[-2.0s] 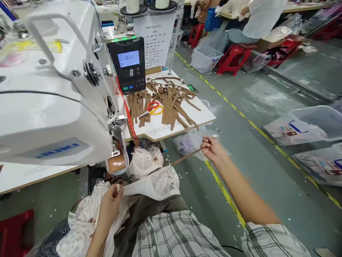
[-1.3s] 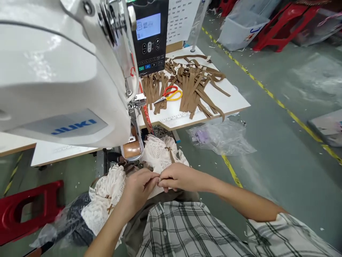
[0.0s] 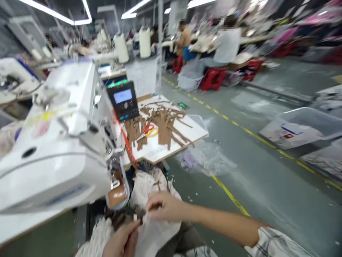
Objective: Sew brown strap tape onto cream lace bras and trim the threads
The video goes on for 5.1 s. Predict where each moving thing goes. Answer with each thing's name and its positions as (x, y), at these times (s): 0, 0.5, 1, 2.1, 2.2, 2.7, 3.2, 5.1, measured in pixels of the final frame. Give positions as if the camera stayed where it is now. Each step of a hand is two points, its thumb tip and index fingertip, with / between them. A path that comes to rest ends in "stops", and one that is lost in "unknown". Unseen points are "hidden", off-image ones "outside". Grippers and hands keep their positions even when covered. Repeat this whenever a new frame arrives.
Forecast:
cream lace bra: (156, 232) (163, 198) (149, 222) (141, 230) (142, 229) (142, 229) (135, 212) (141, 199)
brown strap tape: (156, 206) (163, 189) (156, 197) (146, 207) (146, 208) (145, 208) (122, 190) hidden
right hand: (149, 220)/(150, 219) (150, 237)/(154, 235) (142, 230)/(144, 234) (140, 210)/(147, 216) (140, 212)/(145, 219) (139, 216)/(139, 220) (121, 192)/(129, 191) (125, 180)/(114, 177)

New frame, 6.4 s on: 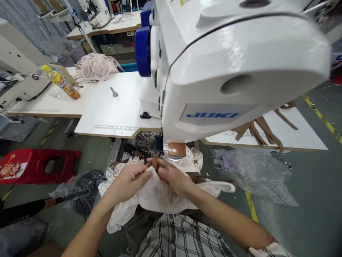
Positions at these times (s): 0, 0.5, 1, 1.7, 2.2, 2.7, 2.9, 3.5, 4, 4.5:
cream lace bra: (163, 194) (171, 176) (177, 177) (197, 173) (183, 178) (178, 177) (177, 178) (174, 177) (174, 176) (174, 173)
brown strap tape: (155, 161) (159, 170) (170, 170) (179, 175) (172, 177) (170, 180) (168, 179) (167, 180) (167, 180) (171, 177)
red and yellow scissors: hidden hidden hidden (217, 104) (204, 186) (185, 181) (191, 184) (184, 181) (182, 179) (193, 178)
left hand: (150, 172)/(141, 184) (156, 163)/(159, 166) (163, 167)/(165, 172) (173, 164)/(171, 172) (166, 163)/(166, 166) (166, 169)/(169, 172) (163, 163)/(164, 171) (163, 163)/(163, 171) (164, 162)/(165, 168) (159, 160)/(161, 165)
right hand: (155, 170)/(149, 164) (160, 176)/(159, 174) (167, 167)/(164, 163) (225, 106)/(218, 99) (207, 192)/(202, 178) (187, 187)/(182, 175) (193, 189)/(188, 176) (186, 183)/(180, 173) (183, 185)/(179, 171) (194, 180)/(188, 170)

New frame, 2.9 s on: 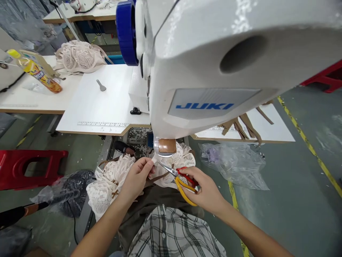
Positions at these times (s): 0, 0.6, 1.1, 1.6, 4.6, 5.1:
cream lace bra: (167, 175) (164, 175) (164, 173) (164, 170) (174, 155) (175, 156)
red and yellow scissors: (181, 180) (174, 177) (173, 175) (183, 173) hidden hidden
left hand: (153, 161)/(154, 168) (153, 160)/(153, 169) (154, 159)/(155, 165) (149, 158)/(151, 162) (158, 148)/(159, 148) (155, 147)/(156, 146)
right hand: (183, 184)/(178, 172) (176, 179)/(171, 169) (173, 181)/(169, 167) (184, 175)/(178, 166) (171, 133)/(169, 130) (171, 132)/(168, 128)

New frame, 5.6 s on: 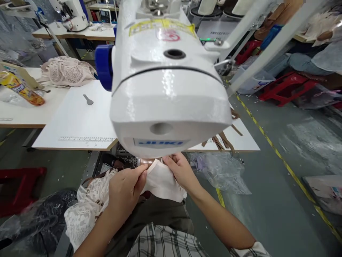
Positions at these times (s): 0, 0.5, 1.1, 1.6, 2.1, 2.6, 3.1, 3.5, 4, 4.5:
cream lace bra: (163, 182) (159, 181) (164, 198) (132, 195) (134, 193) (155, 193) (153, 185) (146, 187) (141, 189) (144, 187)
brown strap tape: hidden hidden hidden hidden hidden hidden (162, 162) (158, 178) (165, 174) (163, 173)
left hand: (144, 172)/(146, 166) (126, 173)/(126, 172) (164, 183)/(163, 190) (102, 161)/(105, 161) (82, 153)/(86, 159) (160, 191)/(155, 204) (170, 201)/(175, 188) (157, 184)/(158, 191) (153, 181)/(154, 188) (156, 183)/(155, 186)
right hand: (163, 155)/(160, 154) (182, 168)/(182, 173) (166, 194)/(164, 186) (177, 193)/(178, 201) (188, 180)/(189, 179) (156, 187)/(154, 188) (168, 169)/(166, 173) (161, 185)/(162, 175) (172, 179)/(170, 183) (160, 183)/(157, 184)

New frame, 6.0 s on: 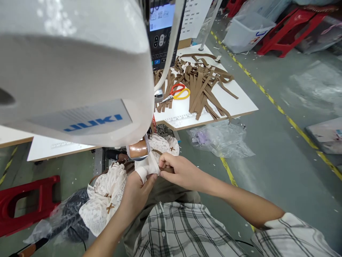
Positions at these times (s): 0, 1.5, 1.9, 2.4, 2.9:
cream lace bra: (145, 170) (117, 166) (120, 162) (119, 165) (119, 165)
brown strap tape: (159, 156) (142, 145) (145, 145) (152, 145) hidden
left hand: (157, 174)/(158, 175) (138, 178)/(136, 160) (136, 168)/(139, 153) (137, 166)/(140, 148) (133, 171)/(140, 155)
right hand: (163, 172)/(163, 168) (142, 152)/(145, 151) (142, 150)/(143, 152) (144, 145)/(140, 148) (150, 149)/(140, 153)

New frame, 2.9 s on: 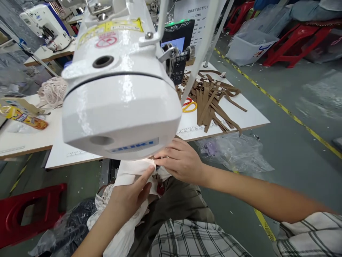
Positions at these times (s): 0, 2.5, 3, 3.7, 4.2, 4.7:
cream lace bra: (134, 176) (139, 172) (150, 190) (162, 204) (181, 205) (167, 187)
brown strap tape: hidden (157, 161) (165, 161) (172, 176) (177, 175) hidden
left hand: (146, 182)/(152, 166) (155, 180)/(137, 159) (165, 199)/(148, 179) (183, 231)/(166, 203) (169, 210)/(174, 195) (165, 186)/(167, 196)
right hand: (163, 161)/(154, 164) (172, 134)/(172, 128) unknown

